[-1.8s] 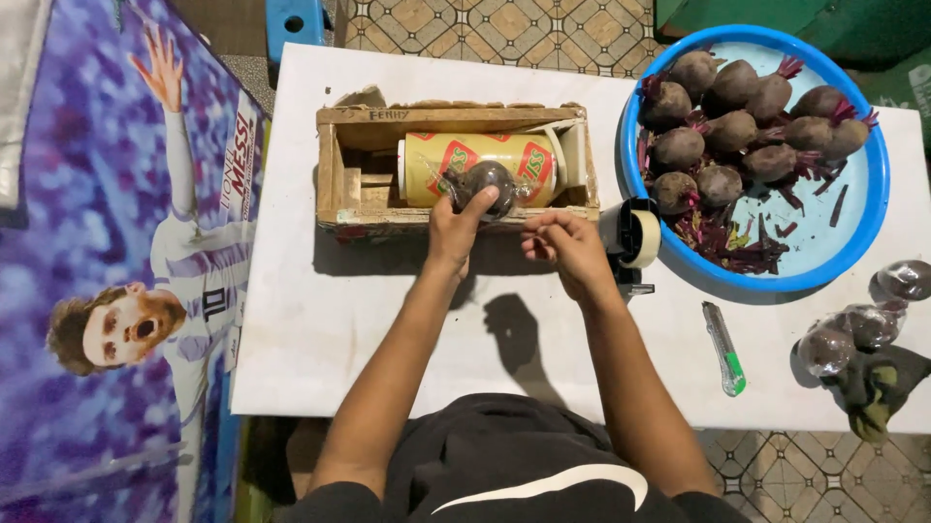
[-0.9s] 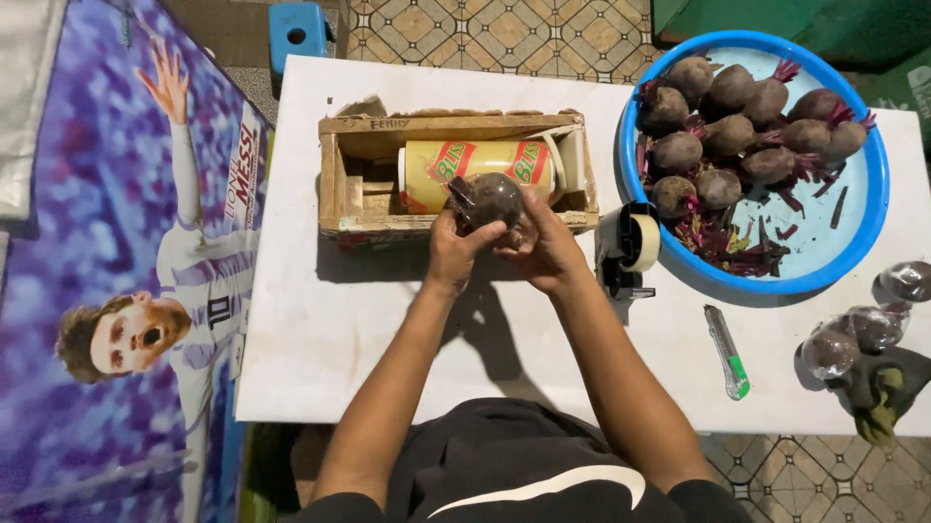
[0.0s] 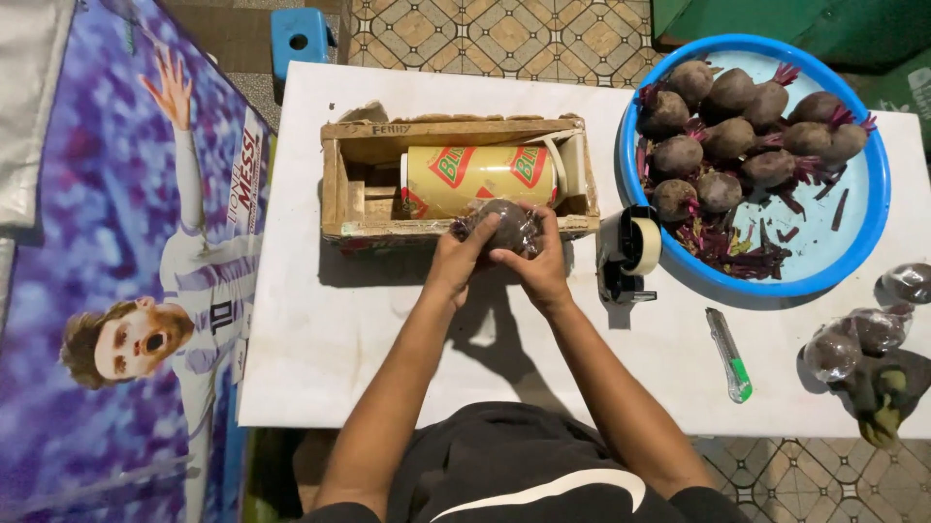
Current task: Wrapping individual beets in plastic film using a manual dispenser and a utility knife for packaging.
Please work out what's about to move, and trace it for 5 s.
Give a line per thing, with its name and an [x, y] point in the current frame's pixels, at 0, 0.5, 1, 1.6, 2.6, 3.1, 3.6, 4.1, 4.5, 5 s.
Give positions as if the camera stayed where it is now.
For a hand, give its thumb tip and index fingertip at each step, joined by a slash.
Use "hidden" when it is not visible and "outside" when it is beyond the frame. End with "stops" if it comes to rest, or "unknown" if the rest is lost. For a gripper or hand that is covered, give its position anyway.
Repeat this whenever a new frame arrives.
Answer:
dark red beet: [503, 228] [494, 235] [491, 251] [495, 260] [478, 278] [485, 280] stops
green and grey utility knife: [729, 356] [729, 356] [729, 356] [729, 356] [749, 344] [735, 348] [755, 300] [504, 253] [477, 232] [550, 231]
left hand: [496, 212]/[487, 222] [504, 248]/[488, 215] [506, 284]/[488, 219] [498, 260]/[494, 252] [474, 267]/[474, 260] [483, 267]/[482, 258] [485, 273]/[482, 267] [492, 273]/[486, 271] [492, 273]/[487, 272] [486, 278]/[476, 274]
right hand: [491, 253]/[526, 202] [534, 249]/[534, 238] [525, 246]/[510, 256] [491, 270]/[501, 248] [722, 354]/[734, 339] [724, 375]/[728, 366] [740, 329]/[747, 310] [535, 262]/[538, 242] [509, 235]/[501, 224] [595, 240]/[591, 230]

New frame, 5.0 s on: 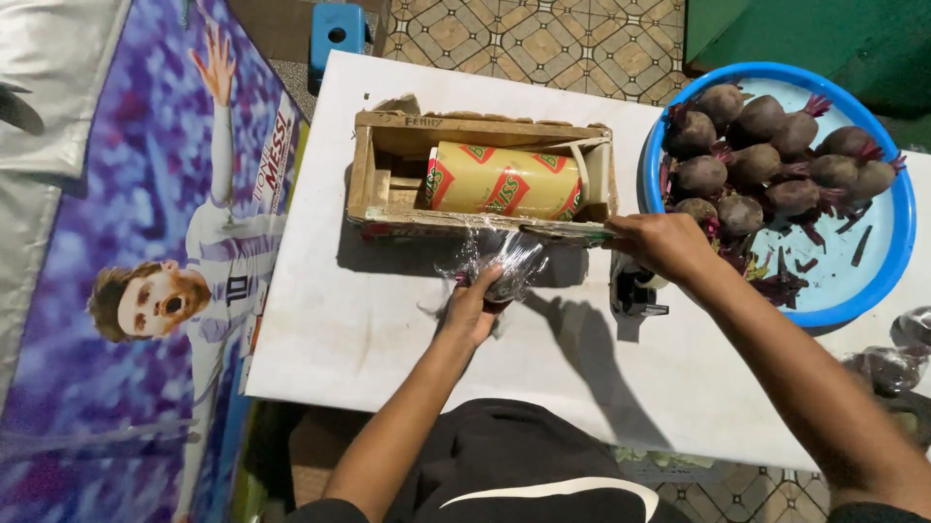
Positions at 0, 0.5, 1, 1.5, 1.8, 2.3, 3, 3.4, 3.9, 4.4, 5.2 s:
dark red beet: [499, 280] [473, 298] [504, 338] [517, 333] [545, 337] [562, 331] [553, 324] [563, 326] [553, 333] [548, 330] [546, 335]
green and grey utility knife: [573, 230] [655, 253] [641, 267] [689, 319] [684, 353] [685, 370] stops
left hand: [504, 272]/[493, 269] [475, 286]/[474, 286] [525, 357]/[512, 315] [536, 349]/[525, 313] [566, 355]/[554, 320] [577, 349]/[562, 298] [527, 304]/[535, 295] [528, 319]/[522, 275] [541, 299]/[545, 300] [547, 299]/[546, 297] [525, 324]/[553, 289]
right hand: [615, 245]/[613, 234] [676, 266]/[687, 268] [651, 289]/[666, 289] [698, 341]/[680, 366] [691, 374]/[675, 383] [639, 359]/[639, 344] [546, 341]/[556, 309] [535, 354]/[578, 300] [526, 361]/[557, 299] [529, 357]/[553, 297] [528, 366]/[544, 302]

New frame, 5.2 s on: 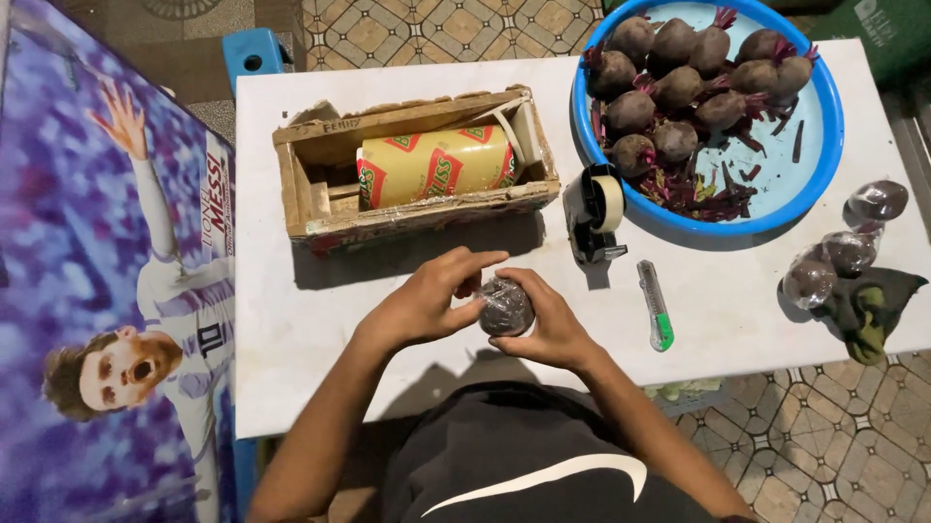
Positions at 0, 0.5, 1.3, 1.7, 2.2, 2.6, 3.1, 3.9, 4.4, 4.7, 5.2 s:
dark red beet: [505, 307] [503, 303] [507, 317] [506, 312] [500, 295] [494, 288] [502, 313] [518, 329] [514, 285] [525, 339] [501, 285]
left hand: [480, 301]/[498, 260] [486, 267]/[488, 267] [476, 296]/[490, 295] [476, 280]/[479, 286] [467, 270]/[463, 275] [473, 265]/[461, 290] [483, 287]/[472, 292] [504, 299]/[492, 299] [493, 260]/[499, 257] [515, 307]/[533, 299] [496, 265]/[500, 260]
right hand: [499, 341]/[497, 275] [491, 339]/[497, 270] [496, 352]/[493, 288] [497, 348]/[494, 288] [489, 325]/[505, 262] [485, 310]/[504, 258] [521, 348]/[479, 282] [565, 284]/[492, 265] [492, 324]/[554, 271] [544, 278]/[502, 259] [522, 318]/[544, 281]

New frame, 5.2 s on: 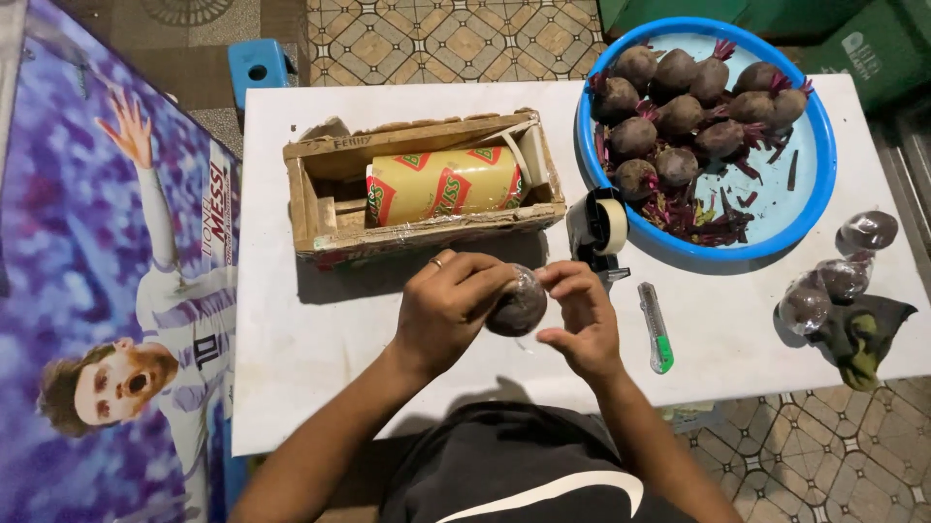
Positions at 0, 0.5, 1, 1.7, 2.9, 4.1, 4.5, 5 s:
dark red beet: [515, 301] [528, 331] [532, 348] [510, 288] [550, 276] [607, 165] stops
left hand: [513, 281]/[517, 276] [534, 298]/[537, 287] [533, 313]/[539, 305] [476, 287]/[489, 273] [544, 275]/[546, 267] [629, 177]/[590, 162] [636, 185]/[594, 162] [629, 176]/[593, 161]
right hand: [534, 333]/[555, 297] [584, 339]/[484, 322] [581, 338]/[499, 318] [481, 315]/[526, 257] [548, 310]/[582, 237] [602, 253]/[598, 262] [611, 267]/[609, 271] [607, 279]/[600, 284]

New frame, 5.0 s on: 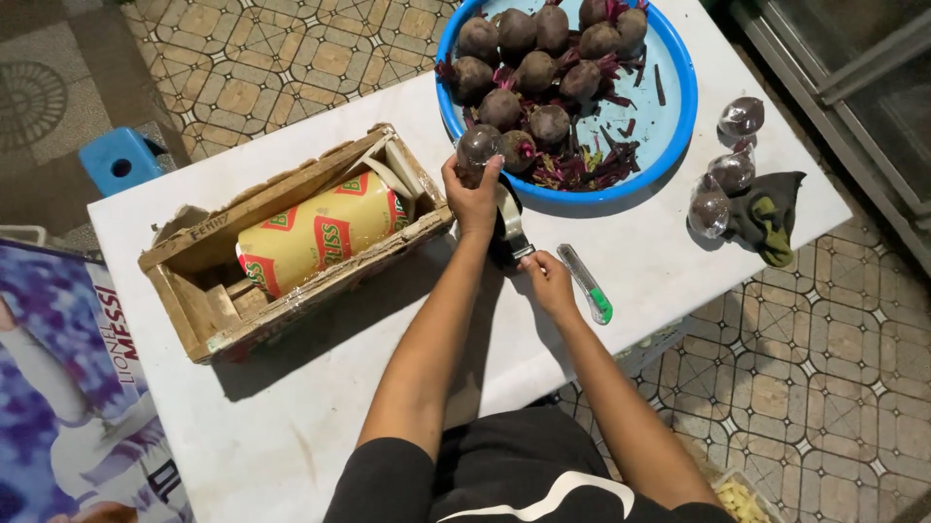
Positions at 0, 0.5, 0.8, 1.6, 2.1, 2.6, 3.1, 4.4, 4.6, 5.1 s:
dark red beet: [480, 153] [496, 168] [462, 207] [434, 243] [433, 245] [436, 257] [436, 266] [445, 309] [441, 312] [456, 305]
left hand: [498, 158]/[462, 153] [512, 186]/[481, 169] [475, 225]/[426, 174] [416, 256]/[410, 205] [437, 252]/[404, 214] [426, 269]/[404, 226] [437, 283]/[403, 234] [414, 305]/[403, 303] [386, 313]/[382, 315] [438, 331]/[408, 319]
right hand: [524, 258]/[520, 265] [537, 275]/[530, 269] [520, 264]/[517, 193] [457, 266]/[443, 198] [454, 267]/[446, 200] [454, 281]/[448, 218] [454, 279]/[445, 230] [443, 346]/[439, 256] [444, 346]/[443, 261] [445, 343]/[453, 260]

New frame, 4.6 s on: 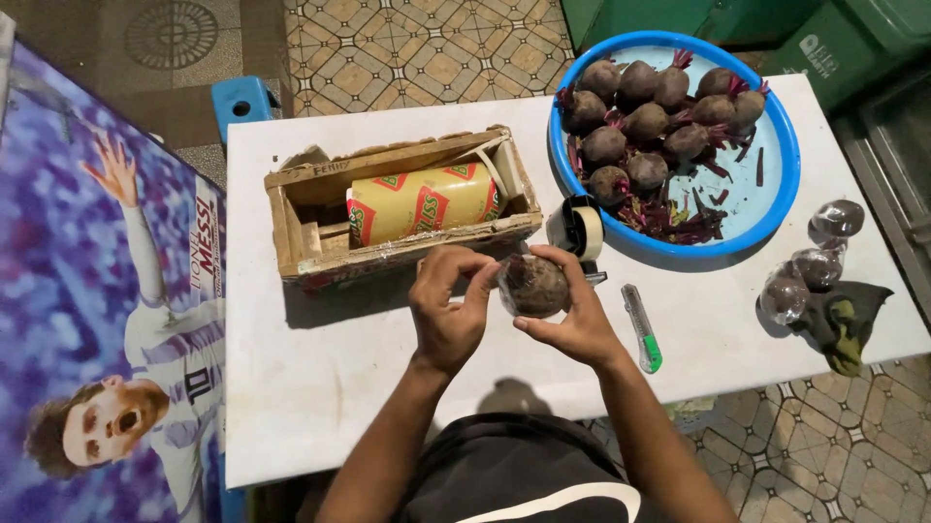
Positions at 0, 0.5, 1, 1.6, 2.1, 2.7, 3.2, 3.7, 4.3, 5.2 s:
dark red beet: [534, 285] [545, 285] [536, 299] [538, 304] [535, 309] [533, 312] [527, 317] [529, 328] [527, 334] [530, 316]
left hand: [499, 263]/[494, 264] [529, 298]/[504, 281] [492, 263]/[494, 269] [486, 265]/[487, 268] [511, 296]/[506, 284] [480, 253]/[478, 260] [498, 288]/[513, 272] [478, 274]/[496, 258] [491, 302]/[498, 309] [489, 283]/[504, 288]
right hand: [518, 322]/[539, 247] [520, 319]/[547, 249] [519, 335]/[542, 262] [525, 336]/[546, 269] [517, 341]/[539, 269] [520, 346]/[544, 278] [514, 349]/[537, 280] [516, 364]/[536, 291] [517, 369]/[529, 296] [597, 318]/[522, 265]

